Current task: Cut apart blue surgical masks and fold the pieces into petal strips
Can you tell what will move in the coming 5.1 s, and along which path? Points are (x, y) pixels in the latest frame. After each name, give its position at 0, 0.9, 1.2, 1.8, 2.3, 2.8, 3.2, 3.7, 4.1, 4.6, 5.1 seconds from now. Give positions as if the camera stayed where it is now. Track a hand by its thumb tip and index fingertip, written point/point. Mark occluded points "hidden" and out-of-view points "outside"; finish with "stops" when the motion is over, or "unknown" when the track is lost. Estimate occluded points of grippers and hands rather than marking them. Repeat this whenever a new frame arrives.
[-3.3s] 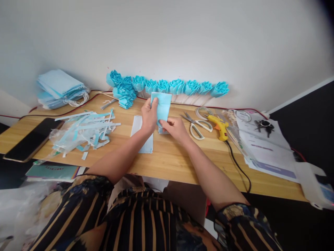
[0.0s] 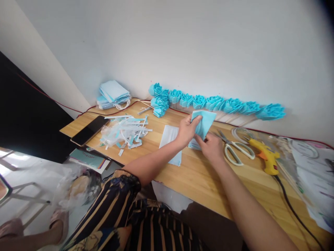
blue mask fabric piece: (204, 122) (190, 117) (188, 117) (189, 120) (188, 118) (188, 118) (188, 117) (195, 119) (191, 119) stops
small stack of folded mask pieces: (194, 144) (194, 144) (194, 144) (194, 144) (196, 144) (216, 145) (212, 147) (207, 147) stops
left hand: (202, 116)/(202, 119) (192, 108)/(190, 111) (192, 110)/(187, 114) (193, 112)/(189, 116) (191, 110)/(187, 114) (191, 109)/(186, 113) (189, 108)/(187, 112) (192, 110)/(192, 114) (193, 110)/(192, 112) (194, 112)/(192, 113) (195, 112)/(192, 113)
right hand: (194, 133)/(204, 143) (182, 147)/(192, 155) (175, 154)/(185, 159) (209, 138)/(203, 135) (201, 145)/(201, 144) (223, 144)/(215, 141) (218, 148)/(207, 139) (205, 145)/(209, 133) (207, 145)/(212, 130) (206, 144)/(205, 140) (211, 144)/(207, 135)

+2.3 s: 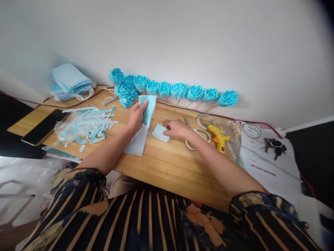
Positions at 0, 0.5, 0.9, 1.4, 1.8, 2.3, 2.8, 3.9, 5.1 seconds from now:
blue mask fabric piece: (148, 109) (148, 108) (149, 107) (155, 109) (153, 109) (152, 110) (152, 110) (155, 113) (170, 129)
small stack of folded mask pieces: (161, 132) (173, 133) (171, 136) (171, 135) (169, 134) (168, 135) (170, 134) (168, 135) hidden
left hand: (149, 100)/(148, 104) (149, 100)/(148, 103) (148, 98)/(149, 102) (151, 100)/(152, 104) (151, 100)/(154, 102) (151, 103)/(153, 103) (152, 103)/(153, 103) (154, 103)/(154, 108) (169, 120)/(169, 125)
right hand: (165, 133)/(166, 132) (178, 133)/(172, 130) (175, 136)/(168, 128) (168, 133)/(173, 122) (170, 133)/(174, 119) (167, 133)/(168, 129) (173, 132)/(172, 123) (172, 134)/(167, 125) (167, 131)/(169, 138)

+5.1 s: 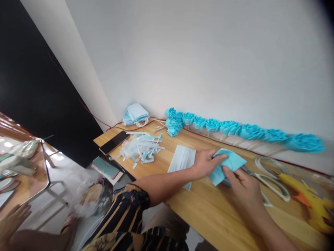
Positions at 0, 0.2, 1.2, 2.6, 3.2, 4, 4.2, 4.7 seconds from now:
blue mask fabric piece: (227, 165) (226, 164) (225, 170) (246, 174) (228, 155) (211, 149) (213, 150) (224, 162)
left hand: (228, 154)/(224, 160) (227, 155)/(225, 159) (234, 159)/(225, 163) (238, 169)/(237, 163) (227, 147)/(225, 146) (214, 137)/(211, 142) (215, 137)/(209, 143) (227, 152)/(222, 155)
right hand: (223, 167)/(225, 176) (226, 166)/(227, 176) (243, 162)/(237, 167) (271, 161)/(262, 164) (236, 151)/(235, 140) (203, 164)/(205, 169) (212, 171)/(211, 157) (229, 146)/(226, 150)

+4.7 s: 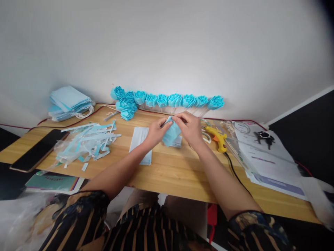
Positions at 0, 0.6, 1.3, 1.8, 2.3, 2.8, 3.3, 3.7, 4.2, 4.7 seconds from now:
blue mask fabric piece: (172, 132) (180, 125) (181, 127) (171, 135) (165, 118) (160, 122) (168, 133) (177, 125) (181, 125) (181, 125)
left hand: (173, 122)/(171, 127) (177, 127)/(172, 130) (177, 130)/(174, 130) (175, 125)/(172, 127) (161, 110)/(163, 113) (158, 111)/(157, 118) (170, 122)/(171, 126) (173, 124)/(172, 127) (176, 127)/(171, 129) (175, 129)/(171, 130)
right hand: (173, 117)/(172, 121) (189, 113)/(186, 112) (190, 113)/(188, 115) (172, 123)/(172, 116) (166, 130)/(167, 133) (156, 137)/(158, 139) (171, 122)/(169, 119) (189, 112)/(187, 115) (193, 111)/(191, 113) (193, 112)/(191, 113)

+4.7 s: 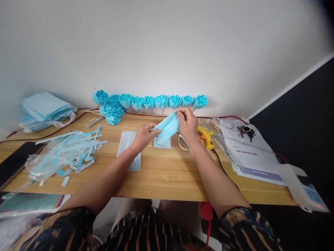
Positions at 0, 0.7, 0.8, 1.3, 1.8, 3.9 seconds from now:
blue mask fabric piece: (168, 126) (164, 133) (160, 137) (158, 136) (151, 119) (152, 122)
left hand: (163, 130)/(159, 132) (161, 128)/(161, 122) (161, 126)/(161, 122) (158, 125)/(154, 127) (144, 113)/(145, 114) (150, 118)/(151, 116)
right hand: (178, 112)/(176, 113) (171, 116)/(169, 118) (164, 121)/(161, 123) (157, 127)/(158, 115) (152, 132)/(155, 135) (149, 135)/(159, 141)

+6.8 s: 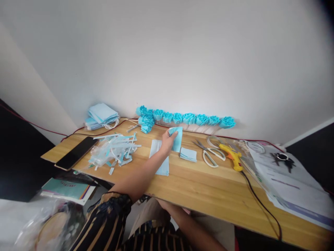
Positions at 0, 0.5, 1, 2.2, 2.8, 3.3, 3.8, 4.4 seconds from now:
blue mask fabric piece: (176, 138) (177, 139) (177, 138) (186, 145) (185, 143) (187, 150) (185, 144) (181, 141)
left hand: (179, 132)/(176, 131) (178, 133)/(177, 131) (178, 131)/(176, 130) (191, 139)/(187, 139) (189, 137)/(185, 137) (194, 144)/(191, 142) (189, 139)/(186, 140) (185, 133)/(182, 135)

